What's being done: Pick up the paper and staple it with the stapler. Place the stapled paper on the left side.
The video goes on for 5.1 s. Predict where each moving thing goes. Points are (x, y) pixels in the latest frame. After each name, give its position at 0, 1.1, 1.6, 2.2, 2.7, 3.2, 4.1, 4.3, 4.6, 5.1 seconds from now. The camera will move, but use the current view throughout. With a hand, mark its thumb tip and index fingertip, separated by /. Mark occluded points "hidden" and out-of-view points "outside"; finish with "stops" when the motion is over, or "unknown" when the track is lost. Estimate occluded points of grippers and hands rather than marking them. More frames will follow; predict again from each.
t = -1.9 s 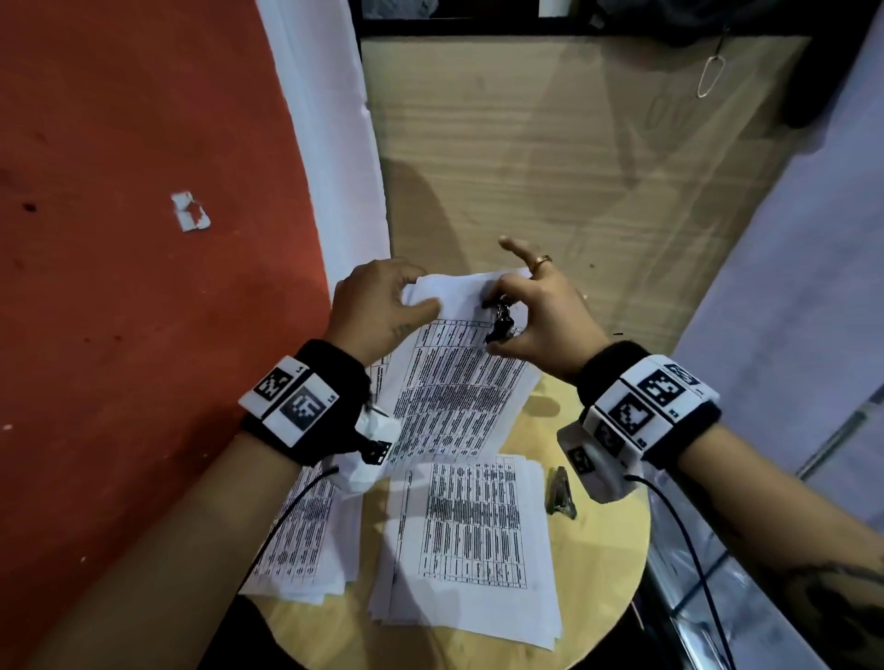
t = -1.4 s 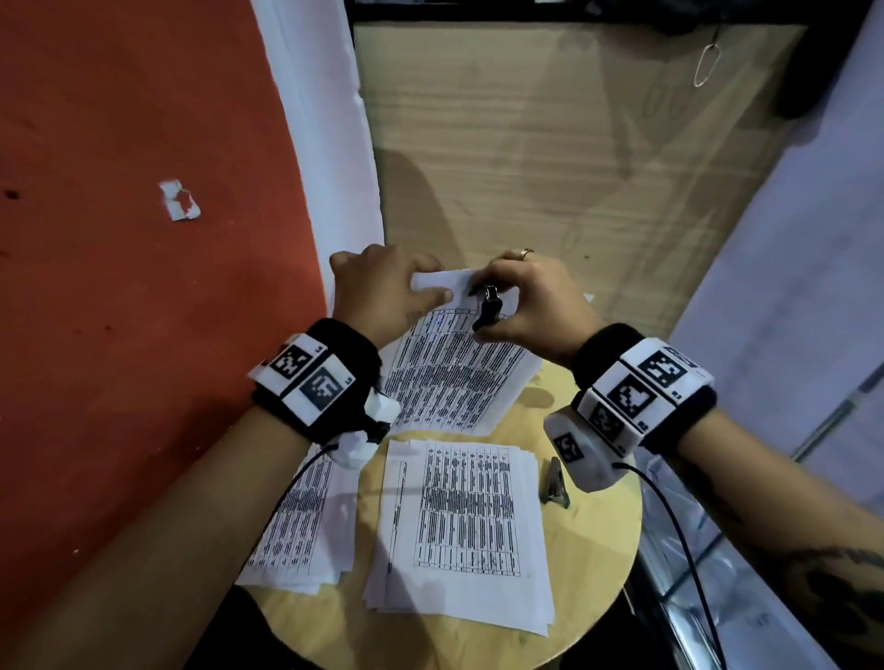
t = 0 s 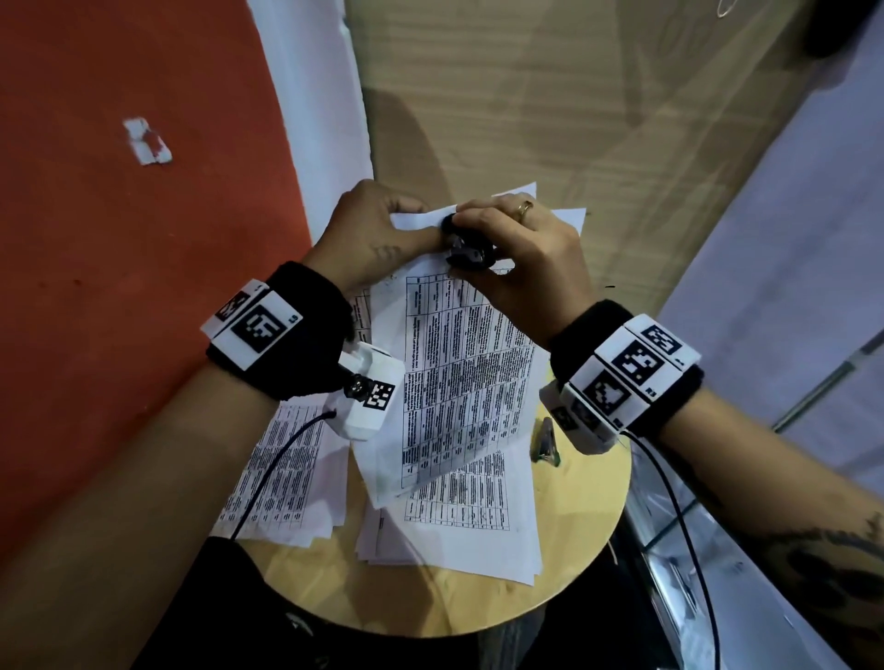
small black stapler: (470, 246) (471, 244) (491, 237) (503, 270) (520, 288) (544, 270) (495, 400) (493, 443) (483, 473) (485, 474)
printed paper sheets: (456, 362) (453, 349) (452, 335) (425, 320) (439, 300) (456, 257) (290, 347) (281, 403) (292, 416) (326, 388)
left hand: (468, 225)/(439, 242) (459, 223)/(450, 238) (460, 232)/(461, 224) (438, 222)/(426, 223) (417, 236)/(416, 232) (327, 222)/(330, 213) (228, 315)/(217, 302) (227, 380)/(210, 369) (231, 392)/(217, 386) (427, 432)/(386, 420)
right hand: (456, 259)/(458, 222) (454, 245)/(458, 217) (458, 251)/(474, 216) (489, 281)/(496, 257) (496, 303)/(504, 277) (553, 283)/(536, 258) (480, 401)/(494, 392) (471, 458)/(482, 439) (462, 475)/(476, 472) (465, 472)/(488, 481)

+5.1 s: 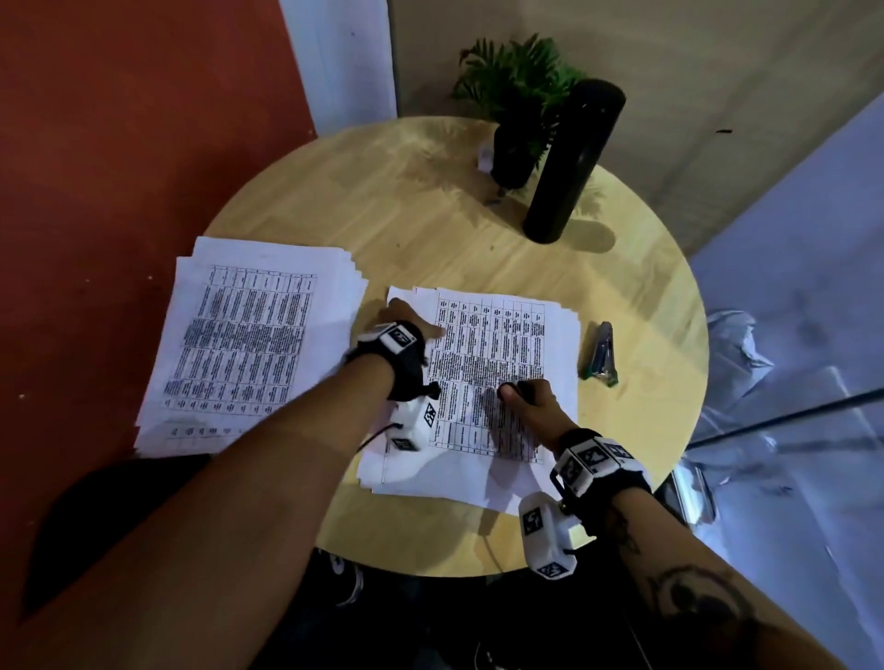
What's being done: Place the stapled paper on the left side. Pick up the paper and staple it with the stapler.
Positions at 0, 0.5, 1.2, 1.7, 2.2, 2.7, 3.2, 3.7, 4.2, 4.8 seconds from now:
small black stapler: (518, 392) (521, 392) (579, 280) (689, 234) (796, 180) (799, 140) (648, 146) (600, 153) (600, 167) (585, 178)
printed paper sheets: (483, 391) (483, 387) (493, 331) (538, 259) (578, 278) (572, 281) (564, 320) (531, 322) (513, 338) (508, 340)
left hand: (447, 332)/(396, 310) (428, 325)/(418, 326) (444, 283)/(437, 278) (502, 165)/(455, 77) (632, 136)/(576, 101) (632, 106)/(560, 119) (644, 103)/(566, 120) (621, 105)/(533, 136) (540, 176)/(533, 154) (538, 185)/(562, 146)
right hand: (493, 387)/(522, 402) (499, 395)/(517, 403) (552, 311)/(548, 259) (644, 290)/(619, 211) (725, 280)/(658, 149) (701, 232)/(696, 82) (610, 188)/(613, 67) (568, 189)/(569, 96) (574, 192)/(567, 108) (556, 193)/(561, 151)

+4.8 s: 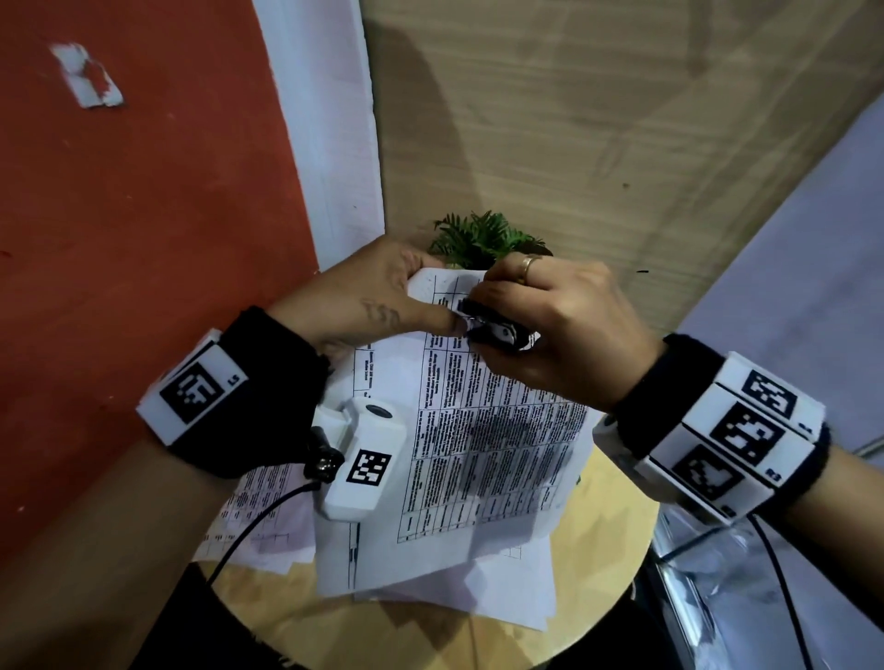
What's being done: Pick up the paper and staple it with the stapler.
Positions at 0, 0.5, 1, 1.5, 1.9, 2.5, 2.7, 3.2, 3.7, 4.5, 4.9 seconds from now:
small black stapler: (496, 326) (512, 304) (520, 337) (519, 348) (538, 320) (550, 313) (531, 304) (510, 312) (507, 317) (524, 308) (573, 285)
printed paper sheets: (463, 431) (491, 400) (457, 359) (451, 371) (454, 363) (473, 376) (482, 407) (472, 422) (474, 440) (471, 421) (492, 398)
left hand: (469, 330)/(480, 310) (474, 311)/(490, 290) (465, 269)/(451, 275) (450, 281)/(432, 272) (468, 289)/(456, 286) (508, 293)/(487, 289) (498, 297)/(480, 295) (507, 303)/(478, 305) (489, 322)/(486, 314) (491, 305)/(494, 300) (485, 296)/(491, 297)
right hand: (479, 335)/(481, 312) (480, 312)/(485, 278) (490, 347)/(496, 318) (491, 370)/(493, 322) (513, 363)/(498, 306) (513, 359)/(507, 294) (507, 321)/(509, 269) (497, 325)/(489, 282) (494, 329)/(485, 293) (496, 325)/(497, 273) (573, 276)/(555, 251)

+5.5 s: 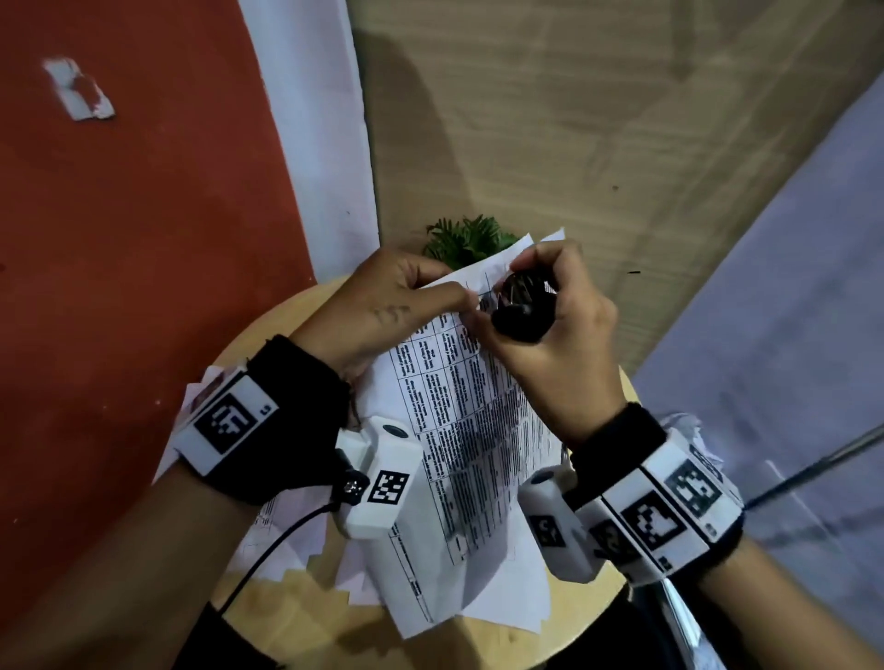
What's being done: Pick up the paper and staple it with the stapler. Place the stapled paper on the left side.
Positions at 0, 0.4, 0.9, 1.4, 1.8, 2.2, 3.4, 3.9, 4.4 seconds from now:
small black stapler: (525, 304) (521, 307) (529, 293) (533, 319) (547, 351) (545, 334) (526, 410) (500, 515) (499, 516)
printed paper sheets: (456, 435) (459, 430) (471, 404) (449, 392) (454, 382) (421, 369) (253, 407) (253, 443) (120, 657)
left hand: (484, 295)/(481, 309) (482, 295)/(477, 317) (494, 296)/(471, 311) (487, 303)/(468, 318) (452, 291)/(447, 307) (425, 304)/(423, 310) (220, 388)/(218, 379) (220, 396)/(189, 384) (429, 459)/(394, 428)
right hand: (466, 303)/(512, 267) (477, 309)/(503, 273) (473, 298)/(501, 277) (475, 311)/(510, 289) (504, 349)/(533, 337) (498, 342)/(533, 322) (498, 414)/(509, 410) (484, 530)/(497, 530) (479, 521)/(501, 520)

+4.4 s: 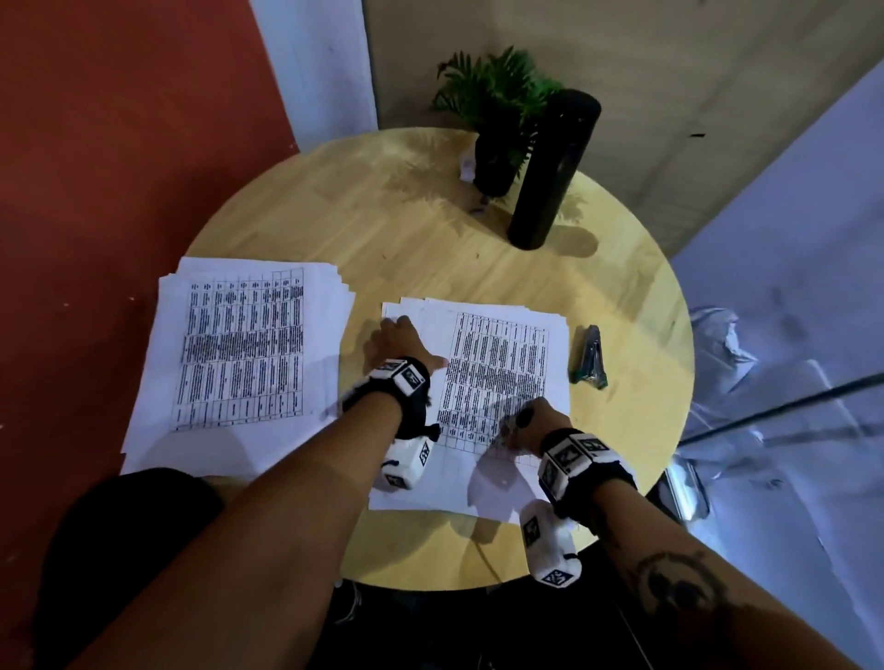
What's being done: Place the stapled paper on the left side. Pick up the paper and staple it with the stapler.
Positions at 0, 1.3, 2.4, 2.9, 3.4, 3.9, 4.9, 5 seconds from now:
small black stapler: (521, 419) (522, 416) outside outside hidden outside outside outside
printed paper sheets: (483, 394) (481, 380) (631, 290) (819, 321) hidden hidden hidden hidden
left hand: (446, 361)/(404, 327) (444, 377)/(403, 358) outside outside outside unknown
right hand: (500, 424)/(523, 422) (508, 423)/(528, 412) (713, 50)/outside unknown

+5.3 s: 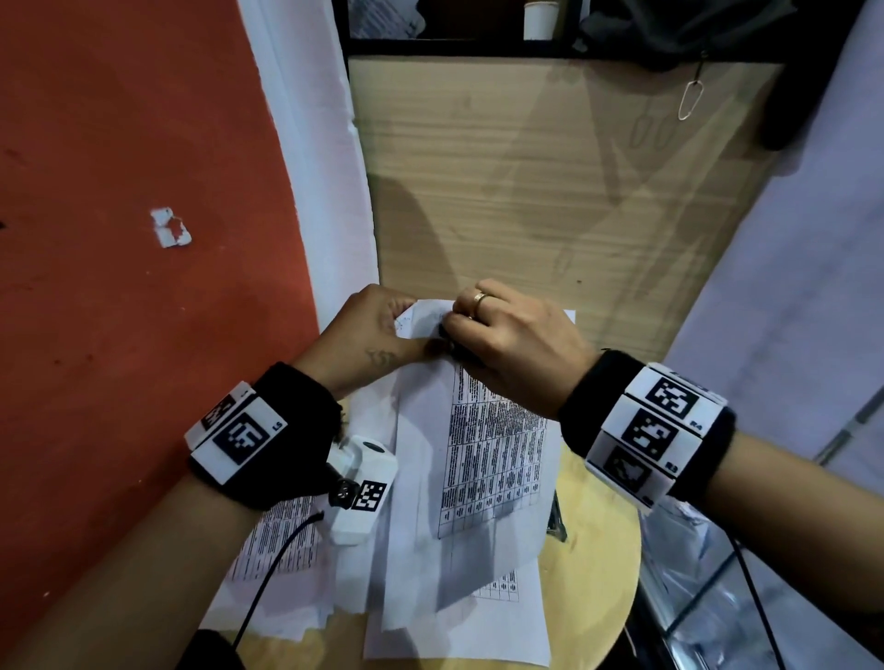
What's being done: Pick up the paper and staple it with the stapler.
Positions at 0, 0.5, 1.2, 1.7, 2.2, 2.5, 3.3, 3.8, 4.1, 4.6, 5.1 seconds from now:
small black stapler: (454, 344) (464, 344) (482, 334) (517, 363) (518, 360) (515, 362) (509, 336) (485, 347) (481, 350) (475, 355) (487, 344)
printed paper sheets: (472, 459) (472, 441) (480, 420) (477, 399) (470, 410) (482, 409) (471, 432) (485, 445) (474, 450) (471, 464) (471, 428)
left hand: (460, 345)/(432, 346) (452, 346)/(457, 329) (473, 315)/(442, 345) (458, 324)/(449, 340) (466, 338)/(456, 332) (463, 338)/(434, 333) (472, 335)/(453, 338) (483, 336)/(466, 336) (470, 341)/(447, 350) (472, 355)/(457, 354) (477, 342)/(470, 335)
right hand: (448, 335)/(461, 339) (452, 344)/(456, 333) (472, 348)/(481, 327) (496, 374)/(509, 357) (495, 393)/(491, 347) (492, 397)/(485, 354) (490, 365)/(485, 315) (476, 355)/(466, 328) (474, 350)/(467, 332) (468, 351)/(471, 345) (468, 351)/(469, 330)

